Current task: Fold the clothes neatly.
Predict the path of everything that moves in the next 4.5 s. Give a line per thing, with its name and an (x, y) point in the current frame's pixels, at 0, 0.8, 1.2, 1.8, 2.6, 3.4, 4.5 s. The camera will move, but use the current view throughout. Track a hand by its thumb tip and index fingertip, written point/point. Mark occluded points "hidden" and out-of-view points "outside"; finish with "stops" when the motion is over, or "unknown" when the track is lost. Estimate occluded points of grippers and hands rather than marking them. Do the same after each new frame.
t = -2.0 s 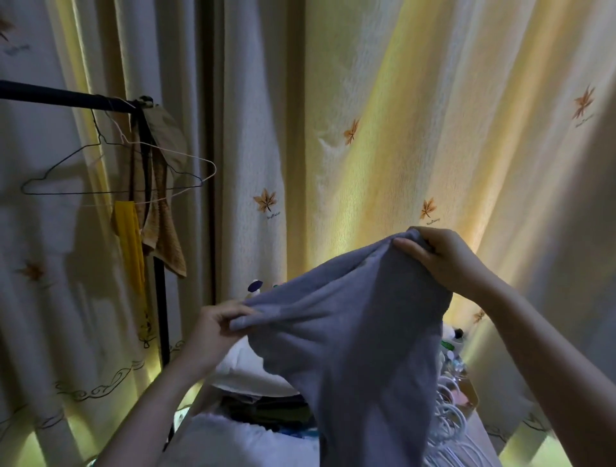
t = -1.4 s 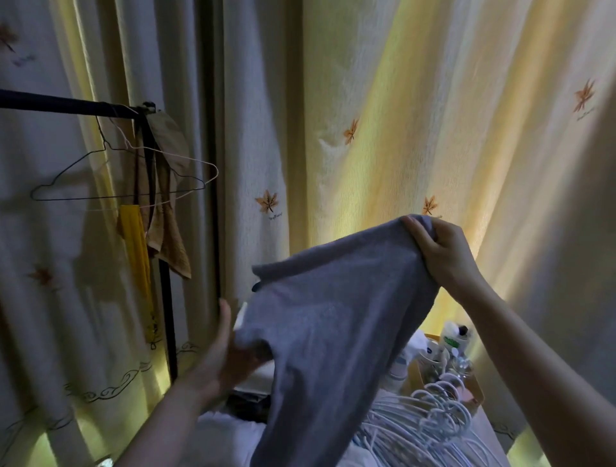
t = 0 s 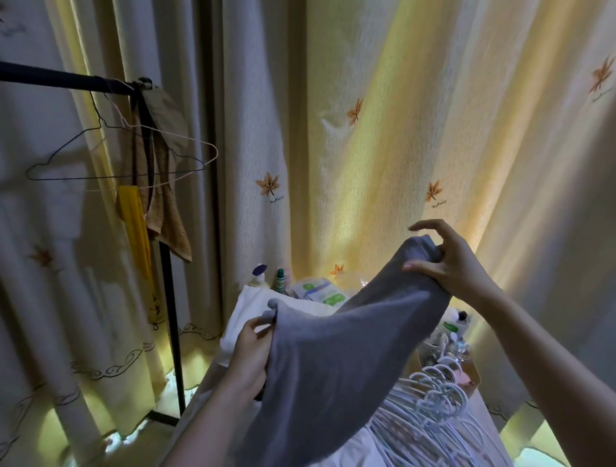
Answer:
gray T-shirt: (337, 366) (221, 363) (266, 321) outside outside outside outside
left hand: (278, 323)/(283, 318) (175, 332)/(173, 318) (231, 411)/(238, 394) outside outside outside (281, 434)/(284, 444)
right hand: (399, 267)/(406, 229) (317, 246)/(307, 234) (331, 250)/(319, 240) (478, 465)/(464, 449) outside outside (355, 435)/(342, 425)

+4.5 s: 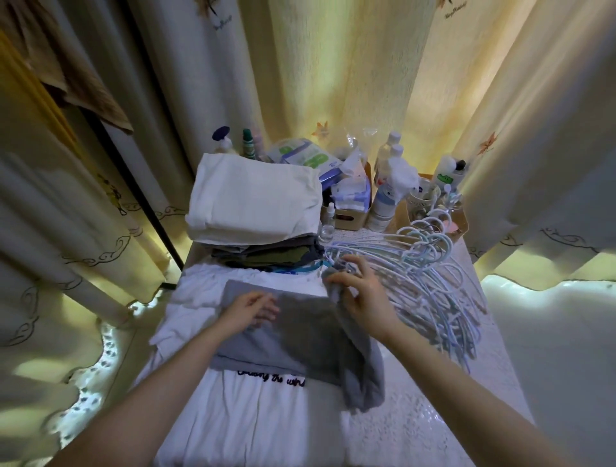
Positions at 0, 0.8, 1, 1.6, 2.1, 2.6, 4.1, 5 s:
gray T-shirt: (303, 337) (302, 335) (289, 339) (249, 324) (265, 313) (259, 183) (247, 184) (247, 184)
white T-shirt with black embroidery: (269, 404) (269, 404) (269, 404) (269, 404) (269, 404) (269, 404) (272, 361) (267, 360)
left hand: (269, 294)/(274, 301) (279, 311)/(274, 299) (293, 311)/(299, 321) (224, 302)/(221, 305) (239, 311)/(248, 262) (230, 161)/(213, 151) (256, 284)/(255, 269) (229, 295)/(223, 282)
right hand: (340, 289)/(326, 282) (350, 333)/(359, 342) (313, 323)/(328, 310) (277, 321)/(279, 332) (272, 291)/(251, 282) (320, 187)/(314, 186) (333, 296)/(335, 296) (349, 304)/(359, 306)

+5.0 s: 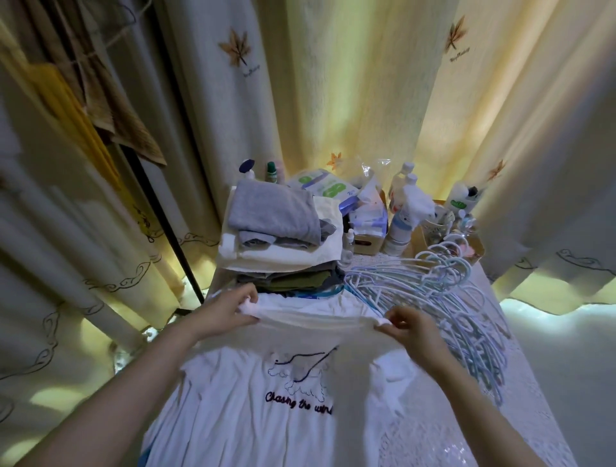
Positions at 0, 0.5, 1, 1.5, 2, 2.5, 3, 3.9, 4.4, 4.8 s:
white T-shirt with black embroidery: (298, 385) (317, 394) (328, 397) (322, 390) (331, 395) (339, 394) hidden hidden hidden hidden
left hand: (259, 320)/(254, 307) (240, 314)/(235, 304) (323, 312)/(333, 321) (312, 336)/(312, 344) (327, 348)/(321, 341) (312, 331)/(324, 329) (292, 186)/(286, 145) (352, 253)/(351, 225) (235, 202)/(222, 217) (251, 232)/(249, 235)
right hand: (376, 328)/(386, 330) (396, 311)/(427, 310) (325, 318)/(326, 330) (323, 345)/(323, 341) (327, 345)/(322, 344) (313, 336)/(304, 324) (320, 38)/(359, 65) (371, 49)/(384, 51) (445, 22)/(459, 53) (444, 43)/(453, 81)

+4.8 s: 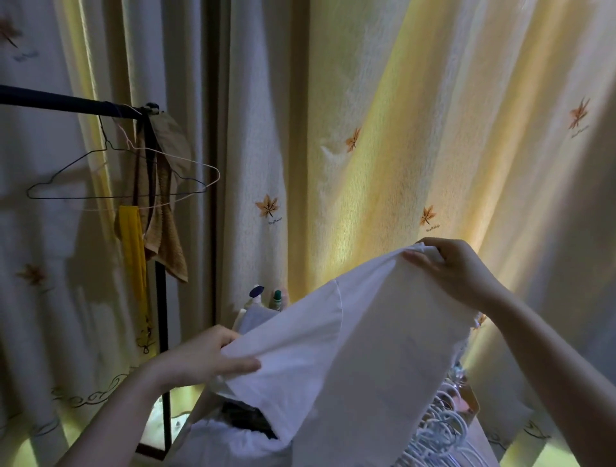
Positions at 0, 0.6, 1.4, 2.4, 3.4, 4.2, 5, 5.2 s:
white T-shirt with black embroidery: (361, 366) (327, 379) (244, 377) outside outside outside outside (284, 460)
left hand: (263, 362)/(258, 363) (268, 343)/(278, 344) (209, 358)/(204, 338) outside outside outside/(226, 458) outside/(254, 452) (254, 444)/(245, 425)
right hand: (406, 248)/(415, 268) (407, 249)/(397, 260) (346, 262)/(339, 261) outside outside outside outside (335, 417)/(313, 434)

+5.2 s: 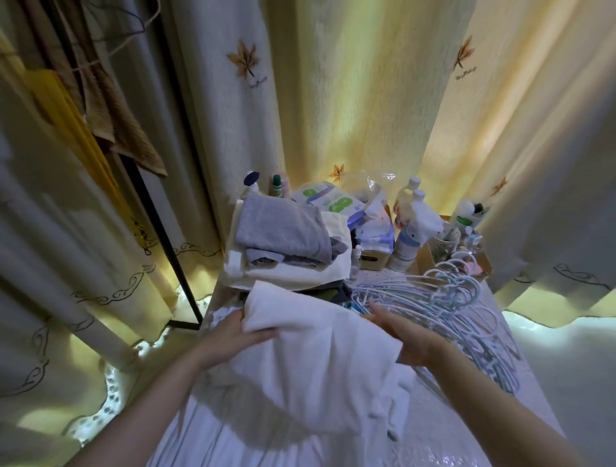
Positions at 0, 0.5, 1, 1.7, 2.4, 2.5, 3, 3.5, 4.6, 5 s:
white T-shirt with black embroidery: (318, 356) (291, 193) (282, 221) stops
plain white short-sleeved top: (260, 433) (260, 433) (260, 433) (301, 389) (297, 396) (307, 387) (351, 384) (296, 257) (307, 274) (311, 280)
left hand: (279, 331)/(266, 314) (238, 181)/(221, 166) (208, 250)/(201, 247) (262, 338)/(258, 325) (235, 349)/(222, 330) (219, 334)/(209, 310) (167, 274)/(155, 271) (192, 163)/(184, 156) (224, 267)/(233, 260) (231, 259)/(233, 257)
right hand: (362, 301)/(338, 317) (349, 177)/(356, 171) (372, 274)/(367, 273) (362, 336)/(370, 322) (355, 327)/(363, 324) (372, 315)/(381, 310) (437, 205)/(447, 213) (355, 166)/(351, 162) (378, 254)/(370, 261) (363, 244)/(359, 251)

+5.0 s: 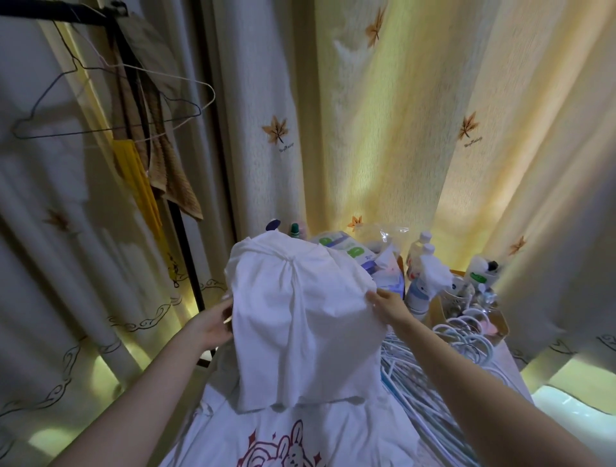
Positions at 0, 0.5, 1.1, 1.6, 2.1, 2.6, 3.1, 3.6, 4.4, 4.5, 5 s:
plain white short-sleeved top: (303, 318) (294, 254) (298, 249) (301, 275) (303, 332) (310, 313) (313, 404) (318, 420) (327, 346) (325, 310) (291, 255)
left hand: (243, 295)/(246, 294) (184, 193)/(186, 192) (181, 176)/(181, 168) (183, 208)/(187, 219) (287, 203)/(305, 221) (252, 285)/(251, 262) (274, 436)/(278, 415) (273, 410)/(264, 415) (315, 332)/(316, 309) (308, 293)/(309, 267) (260, 251)/(252, 250)
right hand: (366, 292)/(362, 298) (404, 197)/(397, 200) (408, 189)/(406, 173) (405, 203)/(405, 207) (292, 263)/(307, 246) (355, 261)/(365, 258) (368, 404)/(365, 396) (348, 387)/(366, 371) (357, 359)/(342, 370) (361, 326)/(330, 335) (333, 256)/(344, 242)

